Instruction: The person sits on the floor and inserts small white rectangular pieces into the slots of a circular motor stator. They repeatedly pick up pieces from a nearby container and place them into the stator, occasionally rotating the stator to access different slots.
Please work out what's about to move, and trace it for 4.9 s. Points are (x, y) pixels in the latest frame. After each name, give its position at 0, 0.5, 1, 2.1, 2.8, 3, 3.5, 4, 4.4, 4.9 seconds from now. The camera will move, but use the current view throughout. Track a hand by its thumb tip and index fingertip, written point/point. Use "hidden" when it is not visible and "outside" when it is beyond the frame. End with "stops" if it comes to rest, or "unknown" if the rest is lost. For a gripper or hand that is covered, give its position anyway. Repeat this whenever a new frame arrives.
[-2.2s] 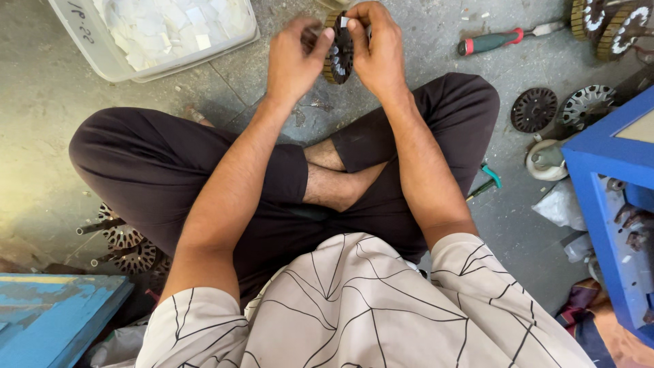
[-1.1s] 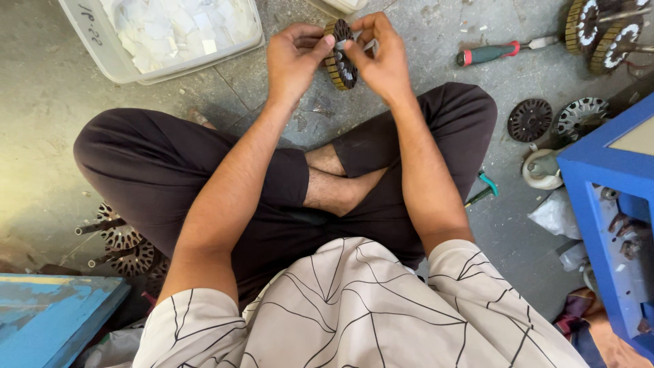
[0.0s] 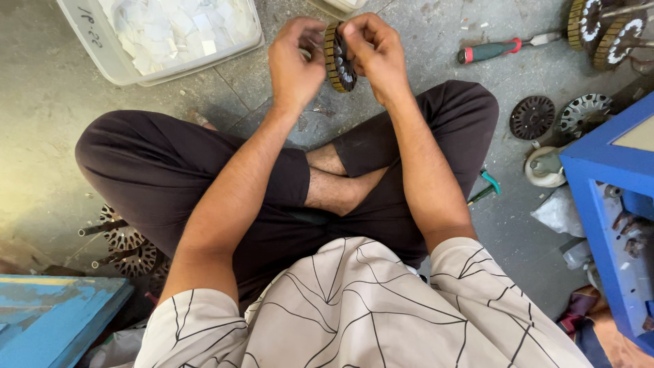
bunch of small white pieces: (364, 54) (359, 62) hidden hidden (361, 46) (360, 50) (361, 55) (362, 60) (363, 64) (370, 67)
left hand: (317, 49)/(325, 24) (341, 37)/(338, 34) (340, 36)/(335, 21) (338, 52)/(334, 49) (324, 38)/(326, 33) (325, 42)/(327, 37) (325, 42)/(324, 29) (321, 50)/(323, 34) (349, 60)/(350, 46) (337, 33)/(333, 32)
right hand: (346, 29)/(343, 28) (354, 28)/(337, 32) (353, 38)/(350, 35) (346, 46)/(344, 34) (348, 40)/(348, 33) (347, 40)/(347, 35) (348, 52)/(351, 26) (346, 47)/(346, 41) (374, 16)/(344, 13) (365, 21)/(347, 32)

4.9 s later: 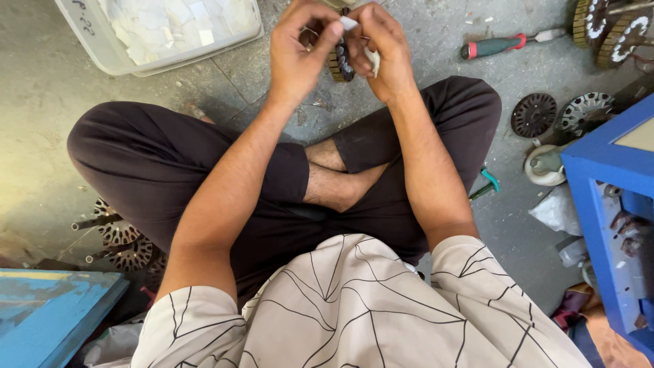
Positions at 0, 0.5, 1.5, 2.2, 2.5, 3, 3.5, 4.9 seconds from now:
round slotted motor stator: (341, 53) (343, 49) (341, 47) (337, 40) (340, 41) (340, 41) (340, 43) (339, 64)
bunch of small white pieces: (373, 60) (372, 52) (371, 36) (360, 45) (362, 41) hidden hidden hidden
small white rectangular piece: (348, 22) (344, 23) (350, 27) (346, 33) (344, 36) hidden hidden hidden
left hand: (340, 25)/(336, 23) (338, 25)/(333, 23) (341, 38)/(335, 37) (327, 35)/(331, 32) (326, 37)/(327, 33) (326, 40)/(329, 37) (324, 45)/(328, 37) (323, 28)/(319, 18)
right hand: (369, 13)/(351, 24) (350, 24)/(353, 20) (356, 29)/(356, 19) (350, 33)/(346, 27) (347, 44)/(348, 24) (344, 36)/(347, 30) (347, 42)/(346, 34) (338, 41)/(342, 34)

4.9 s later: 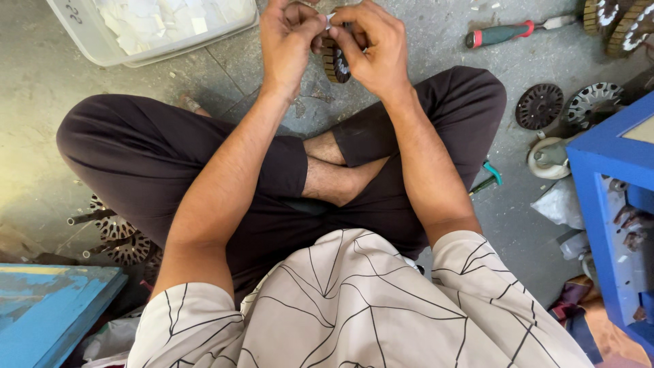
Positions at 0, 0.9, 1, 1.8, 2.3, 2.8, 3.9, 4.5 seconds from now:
round slotted motor stator: (337, 53) (341, 51) (342, 50) (341, 45) (333, 39) (332, 35) (335, 32) (334, 40)
bunch of small white pieces: hidden hidden hidden (380, 24) (362, 34) (359, 34) hidden hidden
small white rectangular piece: (330, 20) (344, 12) (345, 15) (352, 10) (338, 23) (338, 23) hidden hidden
left hand: (321, 15)/(317, 4) (338, 13)/(333, 14) (340, 17)/(334, 19) (341, 28)/(330, 26) (319, 16)/(321, 8) (321, 13)/(319, 6) (310, 13)/outside (316, 2)/(313, 6)
right hand: (337, 29)/(341, 21) (351, 13)/(354, 10) (352, 15)/(356, 15) (358, 14)/(360, 1) (345, 25)/(344, 17) (339, 27)/(339, 14) (346, 11)/(343, 5) (341, 22)/(352, 3)

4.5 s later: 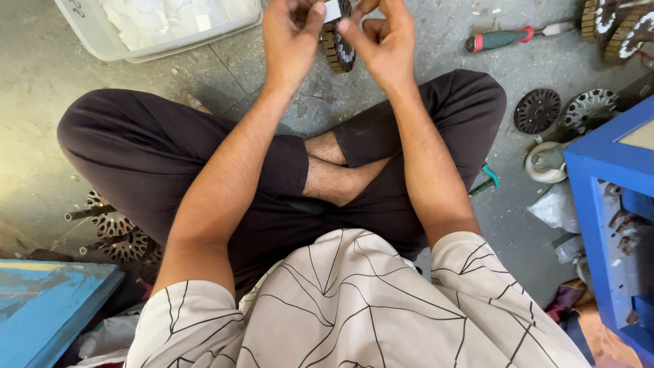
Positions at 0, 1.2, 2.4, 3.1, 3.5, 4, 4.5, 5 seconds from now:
round slotted motor stator: (338, 41) (343, 44) (337, 34) (339, 32) (338, 29) (339, 27) (342, 29) (341, 33)
bunch of small white pieces: hidden hidden (360, 37) hidden hidden (369, 55) (368, 50) hidden
small white rectangular piece: (332, 10) (339, 26) (341, 24) (340, 22) hidden hidden hidden hidden
small white rectangular piece: hidden hidden hidden hidden hidden hidden (361, 30) (332, 22)
left hand: (321, 3)/(318, 7) (334, 28)/(331, 25) (322, 24)/(323, 13) (316, 24)/(322, 8) (319, 31)/(322, 1) (362, 61)/(363, 44) (351, 33)/(343, 30) (327, 8)/outside
right hand: (346, 24)/(356, 5) (347, 25)/(348, 16) (351, 23)/(348, 17) (349, 26)/(350, 18) (345, 26)/(347, 20) outside outside/(350, 11) (340, 26)/(342, 16)

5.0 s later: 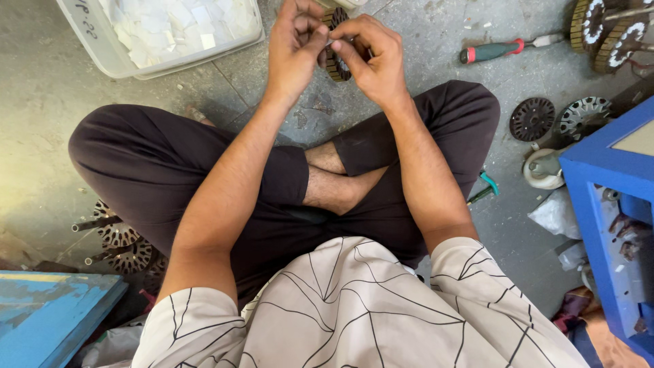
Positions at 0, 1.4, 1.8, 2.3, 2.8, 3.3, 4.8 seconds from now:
bunch of small white pieces: hidden hidden hidden (359, 41) hidden hidden (371, 61)
small white rectangular piece: (330, 39) (348, 23) (341, 32) (340, 37) (339, 38) (339, 41) hidden
left hand: (325, 26)/(320, 14) (330, 41)/(322, 17) (336, 45)/(331, 35) (328, 37)/(325, 34) (328, 37)/(323, 30) (328, 36)/(327, 28) (354, 50)/(349, 47)
right hand: (338, 42)/(339, 33) (351, 31)/(352, 19) (346, 35)/(349, 28) (346, 42)/(346, 25) (345, 41)/(348, 36) (346, 42)/(347, 36) (389, 7)/(352, 21)

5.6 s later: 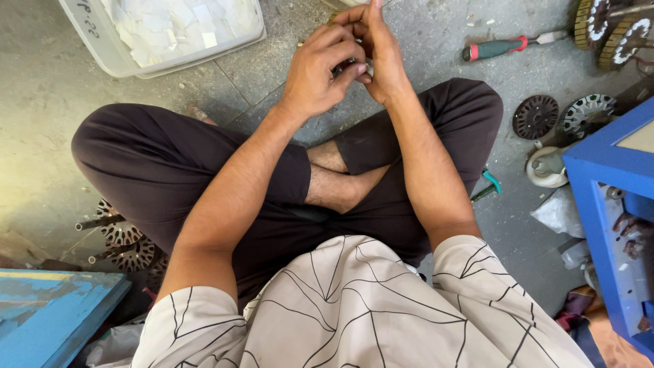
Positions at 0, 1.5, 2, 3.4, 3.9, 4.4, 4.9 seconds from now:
round slotted motor stator: (341, 57) (341, 52) (342, 50) (338, 40) stops
left hand: (361, 71)/(355, 62) (341, 26)/(336, 23) (340, 25)/(336, 24) (322, 31)/(326, 29) (324, 38)/(327, 33) (316, 37)/(327, 29) (325, 35)/(325, 25)
right hand: (383, 5)/(342, 19) (353, 20)/(355, 17) (350, 24)/(356, 26) (348, 31)/(347, 21) (344, 37)/(342, 29) (350, 33)/(352, 26) (340, 27)/(341, 22)

